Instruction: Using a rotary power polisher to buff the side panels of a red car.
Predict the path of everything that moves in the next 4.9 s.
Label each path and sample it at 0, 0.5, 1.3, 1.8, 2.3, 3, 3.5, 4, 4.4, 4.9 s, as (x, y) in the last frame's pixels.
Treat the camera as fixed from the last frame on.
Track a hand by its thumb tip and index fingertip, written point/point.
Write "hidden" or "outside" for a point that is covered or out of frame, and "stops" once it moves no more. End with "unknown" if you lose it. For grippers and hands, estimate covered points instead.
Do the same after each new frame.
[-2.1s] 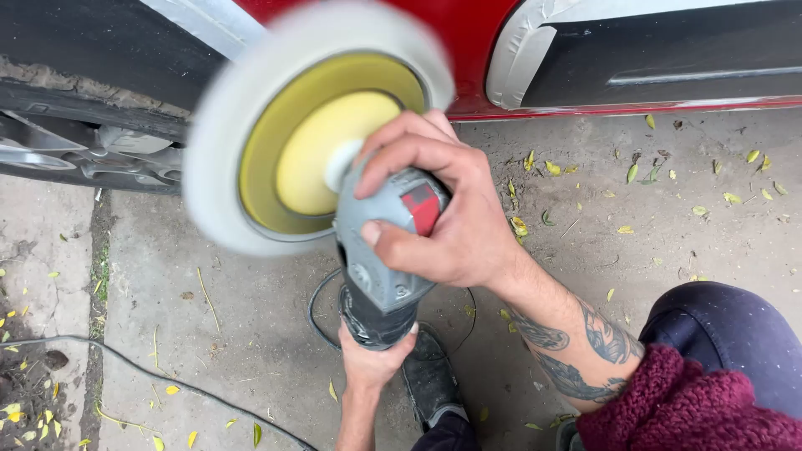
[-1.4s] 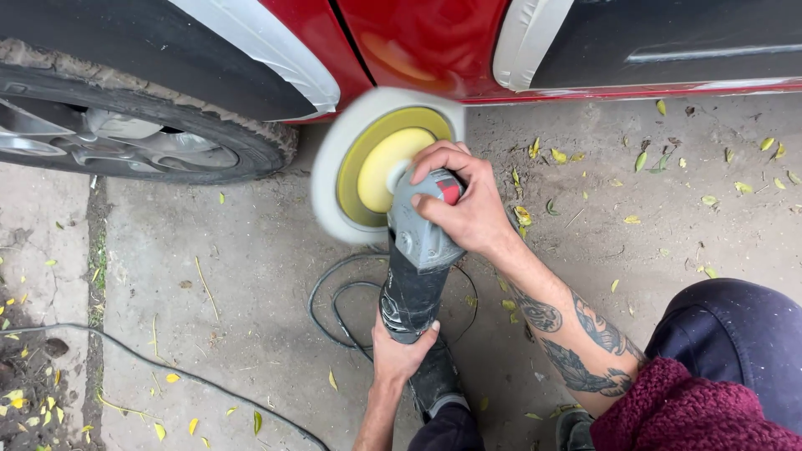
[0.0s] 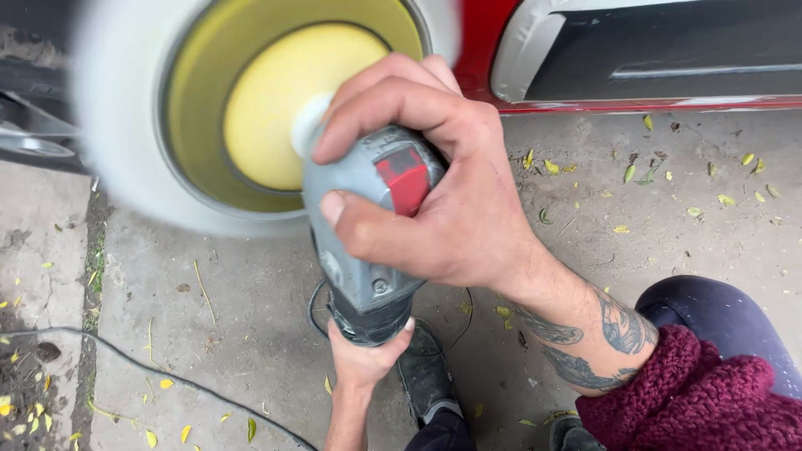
rotary polisher with white and yellow pad: (338, 188) (389, 202) outside hidden outside (382, 4) outside hidden hidden hidden
left hand: (409, 323)/(393, 300) (387, 335)/(332, 285) (499, 414)/(501, 71) unknown
right hand: (348, 208)/(344, 172) (452, 212)/(445, 177) unknown

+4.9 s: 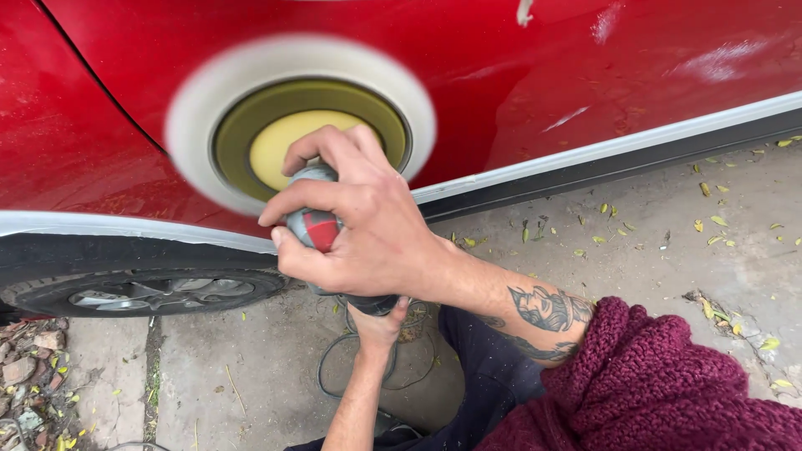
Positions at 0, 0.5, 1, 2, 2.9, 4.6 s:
rotary polisher with white and yellow pad: (320, 200) (440, 161) (671, 99) (311, 180) (742, 103) (627, 126)
left hand: (407, 298)/(379, 270) (472, 283)/(433, 251) (584, 268)/(529, 199) (452, 293)/(431, 270) (631, 272)/(574, 203) (584, 250)/(538, 203)
right hand: (288, 239)/(277, 223) (433, 174)/(431, 165) outside/(801, 10) (230, 175)/(214, 160) (670, 9)/(666, 13) (761, 87)/(755, 85)

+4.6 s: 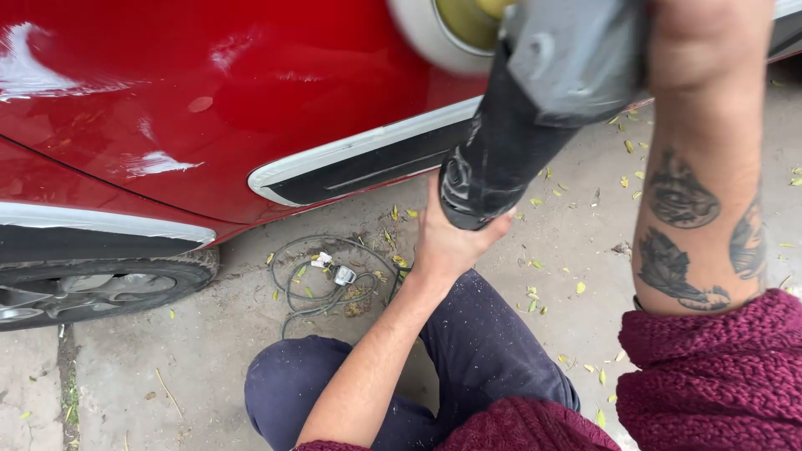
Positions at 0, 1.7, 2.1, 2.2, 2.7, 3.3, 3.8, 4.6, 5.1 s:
rotary polisher with white and yellow pad: (545, 75) (362, 105) (588, 62) (610, 72) (461, 119) (224, 177) (364, 126) (556, 106) (336, 156)
left hand: (510, 214)/(464, 167) (426, 232)/(393, 203) (522, 205)/(470, 155) (524, 209)/(471, 153) (424, 239)/(383, 193) (352, 264)/(331, 234) (406, 243)/(380, 214) (466, 216)/(422, 170) (308, 288)/(262, 255)

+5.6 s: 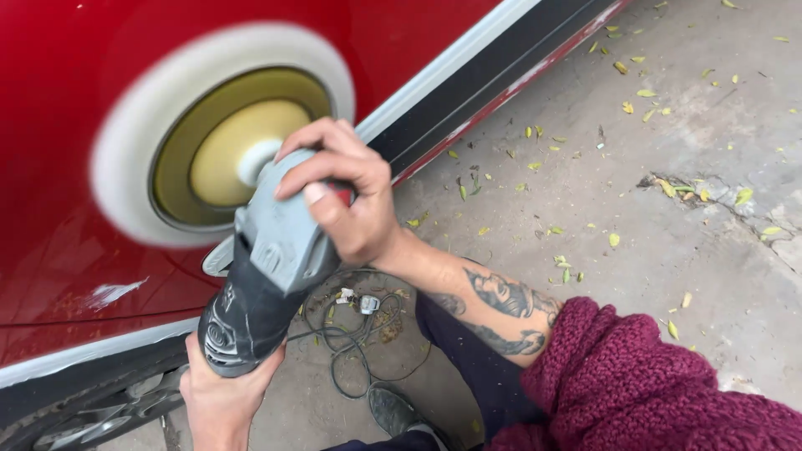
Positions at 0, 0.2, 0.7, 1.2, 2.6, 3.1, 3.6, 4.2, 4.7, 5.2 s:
rotary polisher with white and yellow pad: (266, 213) (374, 140) (442, 88) (258, 215) (251, 135) (150, 204) (33, 312) (146, 195) (76, 194) outside
left hand: (279, 343)/(217, 322) (325, 306)/(255, 268) (372, 259)/(302, 217) (268, 333)/(216, 309) (316, 295)/(263, 257) (302, 307)/(261, 274) (254, 336)/(252, 310) (297, 309)/(262, 270) (281, 322)/(248, 281) (201, 372)/(213, 358)
right hand: (313, 197)/(290, 193) (455, 97)/(420, 93) (547, 7)/(501, 3) (256, 202)/(241, 196) (165, 62)/(181, 52) outside outside outside outside outside

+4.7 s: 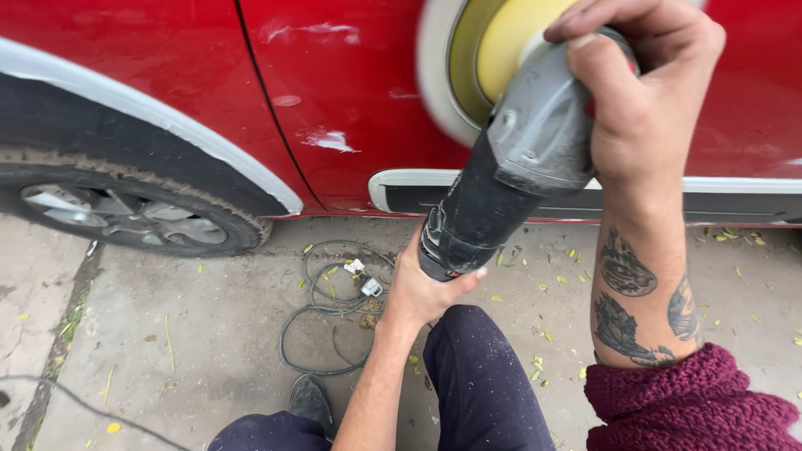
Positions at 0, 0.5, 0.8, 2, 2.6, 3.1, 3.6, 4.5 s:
rotary polisher with white and yellow pad: (526, 119) (293, 109) (349, 118) (368, 140) (384, 143) (603, 160) (387, 141) (462, 168)
left hand: (480, 273)/(452, 225) (359, 258)/(354, 253) (386, 266)/(372, 235) (395, 262)/(373, 216) (413, 261)/(401, 230) (504, 283)/(473, 234) (389, 269)/(371, 227) (436, 277)/(415, 231)
right hand: (587, 39)/(576, 28) (211, 37)/(237, 31) (302, 44)/(294, 32) (328, 101)/(319, 94) (344, 111)/(336, 103) (679, 108)/(666, 102) (384, 86)/(376, 77) (462, 143)/(459, 134)

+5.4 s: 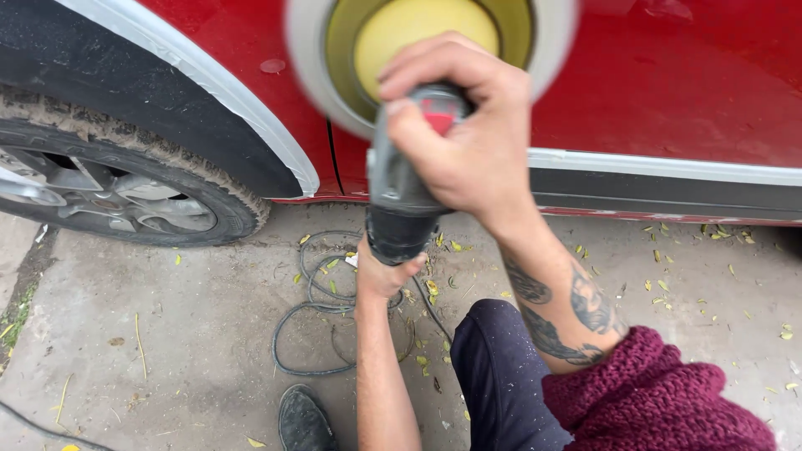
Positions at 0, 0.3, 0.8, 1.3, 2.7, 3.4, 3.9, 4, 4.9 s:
rotary polisher with white and yellow pad: (414, 125) (348, 120) (629, 146) (501, 127) (282, 136) (315, 233) (243, 167) (207, 126) (295, 223)
left hand: (428, 256)/(409, 222) (410, 252)/(395, 223) (528, 273)/(493, 221) (454, 258)/(428, 206) (351, 268)/(325, 249) (369, 319)/(344, 306) (331, 294)/(298, 278) (314, 281)/(279, 263) (283, 315)/(236, 285)
right hand: (404, 104)/(399, 97) (320, 106)/(316, 91) (715, 127)/(696, 122) (564, 63)/(561, 63) (271, 102)/(264, 90) (307, 227)/(300, 223) (246, 150)/(234, 133) (203, 101)/(186, 74) (342, 242)/(345, 224)

